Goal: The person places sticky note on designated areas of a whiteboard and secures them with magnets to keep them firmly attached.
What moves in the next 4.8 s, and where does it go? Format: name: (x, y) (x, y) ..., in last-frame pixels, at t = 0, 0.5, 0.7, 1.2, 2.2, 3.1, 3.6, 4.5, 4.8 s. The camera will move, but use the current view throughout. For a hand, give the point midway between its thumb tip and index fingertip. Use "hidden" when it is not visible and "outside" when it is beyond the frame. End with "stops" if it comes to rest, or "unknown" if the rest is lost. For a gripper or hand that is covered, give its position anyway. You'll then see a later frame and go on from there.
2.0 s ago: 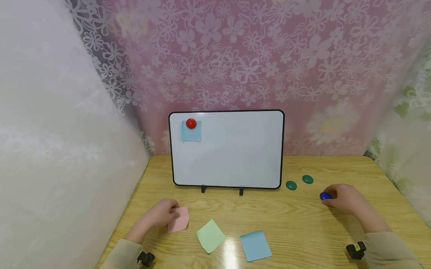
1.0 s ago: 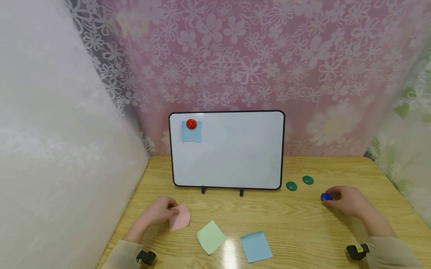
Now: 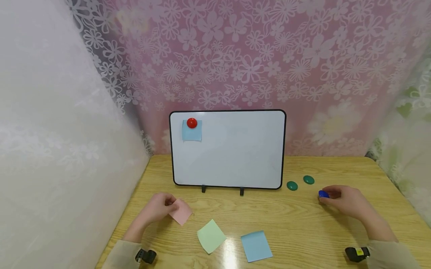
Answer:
pink sticky note: (181, 211) (182, 208) (184, 205) (187, 200) (202, 189) (213, 182) (219, 176) (226, 170) (226, 167)
round blue magnet: (324, 194) (322, 193) (321, 192) (315, 190) (307, 185) (295, 181) (288, 178) (265, 175) (257, 171)
left hand: (183, 205) (185, 201) (186, 199) (188, 195) (203, 185) (213, 178) (219, 173) (225, 167) (226, 165)
right hand: (324, 193) (323, 193) (321, 193) (318, 191) (309, 185) (297, 181) (291, 178) (267, 176) (260, 173)

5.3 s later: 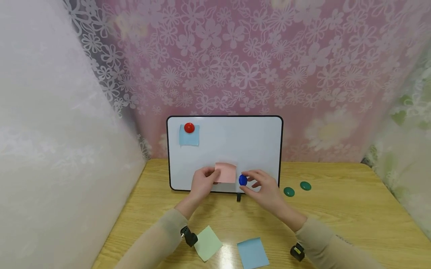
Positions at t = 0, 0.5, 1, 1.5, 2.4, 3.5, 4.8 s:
pink sticky note: (226, 173) (224, 166) (222, 159) (223, 154) (221, 151) (220, 144) (218, 139)
round blue magnet: (242, 180) (239, 169) (235, 158) (234, 152) (229, 149) (224, 137) (219, 132)
left hand: (225, 170) (224, 163) (222, 156) (223, 151) (220, 148) (219, 140) (216, 134)
right hand: (246, 180) (241, 170) (238, 158) (237, 153) (233, 150) (227, 137) (222, 131)

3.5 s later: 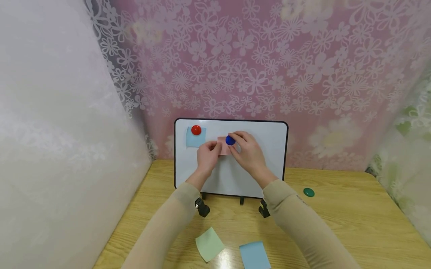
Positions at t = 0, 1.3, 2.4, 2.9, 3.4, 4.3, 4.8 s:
round blue magnet: (230, 140) (226, 135) stops
right hand: (234, 140) (229, 134) (227, 133) (229, 133) (228, 133) (228, 132) (236, 133)

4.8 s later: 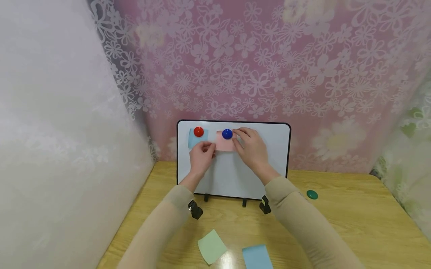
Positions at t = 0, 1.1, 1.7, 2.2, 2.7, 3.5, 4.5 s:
left hand: (220, 144) (223, 170) (226, 182) (227, 197) (219, 210) (213, 220) (216, 234)
right hand: (238, 135) (258, 158) (261, 166) (267, 178) (280, 191) (309, 197) (297, 197)

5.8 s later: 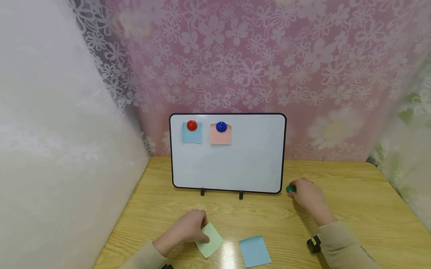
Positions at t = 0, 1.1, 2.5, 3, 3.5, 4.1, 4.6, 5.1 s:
light green sticky note: (209, 240) (210, 240) (207, 235) (208, 231) (209, 225) (215, 206) (221, 195) (230, 187)
round green magnet: (291, 189) (292, 190) (293, 190) (293, 189) (294, 189) (299, 179) (294, 180) (291, 177)
left hand: (212, 233) (214, 231) (209, 231) (209, 228) (212, 222) (216, 205) (220, 192) (229, 186)
right hand: (292, 191) (293, 191) (294, 190) (295, 189) (296, 188) (301, 180) (298, 179) (294, 176)

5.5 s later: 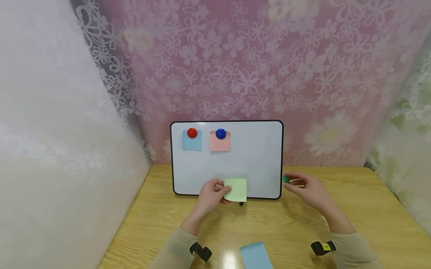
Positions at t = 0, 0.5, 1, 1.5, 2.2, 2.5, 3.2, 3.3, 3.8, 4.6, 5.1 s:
light green sticky note: (236, 190) (241, 185) (244, 186) (246, 183) (247, 173) (248, 171) (252, 165) (253, 164) (252, 156) (253, 149) (255, 146)
round green magnet: (286, 179) (283, 177) (283, 178) (282, 177) (278, 174) (275, 173) (272, 162) (272, 160) (267, 154) (265, 148) (262, 140)
left hand: (234, 187) (238, 182) (242, 182) (243, 179) (244, 170) (245, 168) (250, 162) (250, 162) (250, 154) (251, 148) (254, 143)
right hand: (289, 179) (286, 177) (287, 177) (284, 177) (280, 174) (277, 173) (275, 163) (275, 162) (270, 156) (268, 149) (264, 141)

